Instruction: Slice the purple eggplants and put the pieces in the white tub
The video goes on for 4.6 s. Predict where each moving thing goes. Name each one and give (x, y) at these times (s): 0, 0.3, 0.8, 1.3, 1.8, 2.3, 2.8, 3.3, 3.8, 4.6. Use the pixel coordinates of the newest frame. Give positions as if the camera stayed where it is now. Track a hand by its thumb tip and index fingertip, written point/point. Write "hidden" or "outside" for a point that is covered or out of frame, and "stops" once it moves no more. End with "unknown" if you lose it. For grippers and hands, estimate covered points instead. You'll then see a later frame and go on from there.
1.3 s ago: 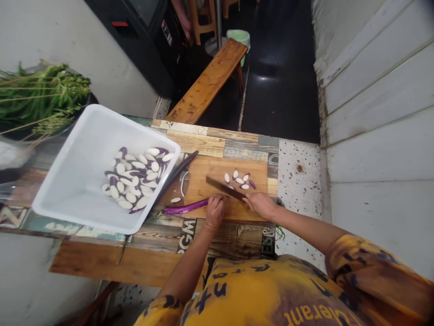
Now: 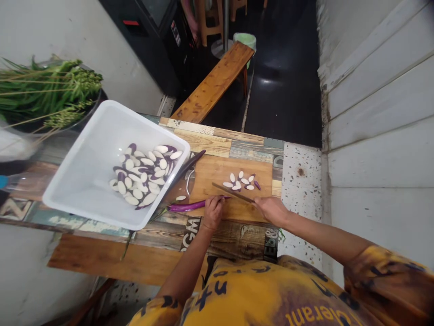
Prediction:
cleaver with wooden handle: (237, 195) (240, 201) (244, 185) (253, 199) (240, 193) (248, 200) (245, 199) (245, 200) (247, 200) (250, 201)
bright purple eggplant: (195, 206) (195, 206) (203, 204) (210, 199) (208, 199) (208, 200) (207, 200) (205, 201) (204, 199) (212, 198)
left hand: (222, 204)/(226, 199) (223, 206)/(227, 200) (227, 202)/(231, 196) (232, 202)/(237, 197) (232, 202)/(237, 198) (228, 206)/(233, 200) (228, 206)/(233, 199) (229, 205)/(233, 200) (221, 202)/(222, 196) (232, 202)/(234, 200)
right hand: (253, 204)/(256, 204) (257, 208)/(259, 208) (258, 195)/(257, 187) (270, 208)/(271, 206) (257, 201)/(255, 193) (273, 209)/(269, 207) (265, 207)/(263, 206) (263, 208)/(265, 206) unknown

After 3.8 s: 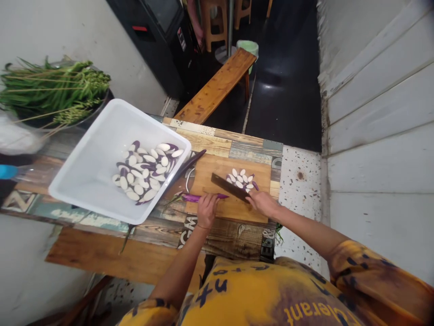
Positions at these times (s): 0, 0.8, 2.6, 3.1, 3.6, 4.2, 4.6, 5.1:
cleaver with wooden handle: (245, 200) (248, 201) (229, 183) (240, 194) (227, 187) (239, 197) (238, 197) (226, 188)
bright purple eggplant: (203, 197) (211, 197) hidden (212, 194) (212, 193) (216, 192) (215, 192) (213, 193)
left hand: (220, 201)/(221, 196) (231, 201)/(233, 200) unknown

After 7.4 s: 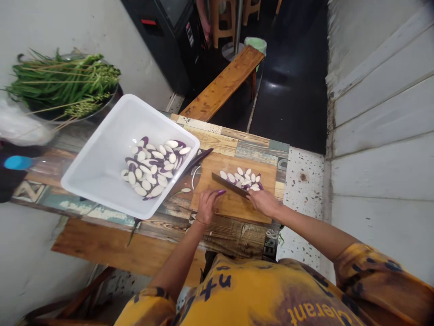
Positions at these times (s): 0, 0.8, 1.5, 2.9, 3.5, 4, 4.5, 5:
cleaver with wooden handle: (233, 187) (237, 202) (239, 203) (225, 201) (231, 204) (224, 186) (237, 189) (245, 199)
bright purple eggplant: (217, 194) (217, 198) (217, 199) (211, 200) (205, 205) (201, 206) (182, 194) hidden
left hand: (219, 198)/(221, 191) (215, 212)/(221, 201) (213, 212)/(218, 205) (210, 216)/(217, 203) (210, 214)/(215, 206) (208, 208)/(210, 203) (191, 194)/(189, 189) (192, 193)/(193, 193)
right hand: (248, 196)/(250, 196) (261, 208)/(256, 206) (266, 210)/(260, 208) (239, 207)/(243, 206) (250, 212)/(254, 212) (239, 199)/(243, 198) (254, 199)/(256, 199) (267, 209)/(266, 208)

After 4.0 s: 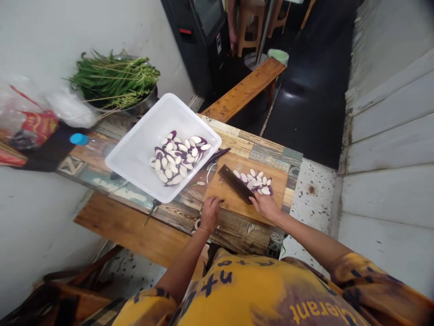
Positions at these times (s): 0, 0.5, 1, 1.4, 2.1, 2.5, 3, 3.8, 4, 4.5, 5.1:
cleaver with wooden handle: (237, 185) (249, 190) (256, 200) (257, 205) (288, 197) (266, 193) (266, 192) (199, 146) (195, 152) (233, 165) (271, 207)
bright purple eggplant: (213, 201) (197, 187) hidden hidden hidden hidden hidden hidden hidden hidden hidden
pile of eggplant slices: (256, 181) (256, 181) (256, 181) (256, 181) (261, 188) (258, 185) (257, 181) (178, 152) (174, 155) hidden hidden
left hand: (219, 204)/(221, 199) (206, 189)/(204, 183) (206, 188)/(207, 188) (243, 196)/(244, 190) (247, 184)/(241, 172) (266, 192)/(259, 179) (267, 190)/(263, 176) (197, 156)/(195, 144) (202, 161)/(200, 149) (168, 154)/(168, 149) (242, 176)/(242, 177)
right hand: (250, 199)/(253, 199) (265, 201)/(266, 202) (276, 212)/(275, 211) (273, 212)/(270, 210) (293, 209)/(292, 214) (267, 206)/(268, 211) (269, 207)/(268, 210) (209, 161)/(209, 167) (210, 167)/(209, 172) (245, 180)/(246, 187) (280, 218)/(278, 224)

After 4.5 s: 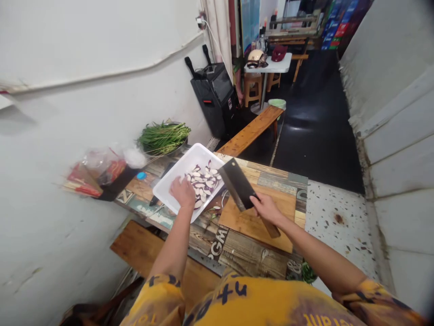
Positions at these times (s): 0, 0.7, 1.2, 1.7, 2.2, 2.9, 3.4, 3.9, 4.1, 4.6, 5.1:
cleaver with wooden handle: (239, 186) (280, 227) (280, 226) (280, 226) (285, 225) (283, 231) (278, 225) (283, 229) (282, 230) (277, 224) (278, 227)
long dark purple eggplant: (220, 191) (220, 191) (220, 191) (227, 201) (234, 213) (232, 216) (233, 215) (232, 215) (232, 215) (230, 215) (226, 216)
left hand: (192, 181)/(192, 177) (250, 198)/(251, 199) (228, 196)/(232, 187) unknown
right hand: (250, 197)/(252, 203) (290, 238)/(290, 245) (290, 238)/(288, 244) (290, 238)/(289, 244) (298, 239)/(298, 246) (311, 256)/(304, 254) (299, 246)/(296, 246) (309, 251)/(304, 251) (306, 250)/(301, 248) (296, 241)/(294, 241) (306, 248)/(301, 249)

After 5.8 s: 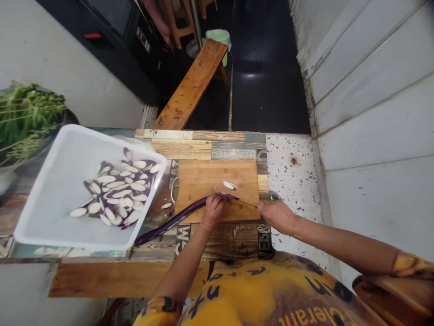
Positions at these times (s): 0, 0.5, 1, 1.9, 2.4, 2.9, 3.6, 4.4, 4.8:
cleaver with wooden handle: (241, 201) (232, 196) (239, 201) (235, 203) (237, 188) (242, 197) (233, 191) (229, 188) (237, 206)
left hand: (223, 204)/(227, 200) (220, 204)/(223, 201) (220, 205)/(223, 202) (215, 207)/(219, 202) (212, 201)/(211, 194) (225, 205)/(230, 199) (225, 206)/(230, 200) (222, 208)/(227, 204) (217, 210)/(221, 205)
right hand: (262, 211)/(262, 211) (250, 205)/(254, 206) (258, 211)/(260, 211) (256, 212)/(256, 211) (252, 197)/(257, 199) (263, 208)/(267, 209) (248, 201)/(253, 202) (245, 201)/(251, 202) (266, 216)/(262, 217)

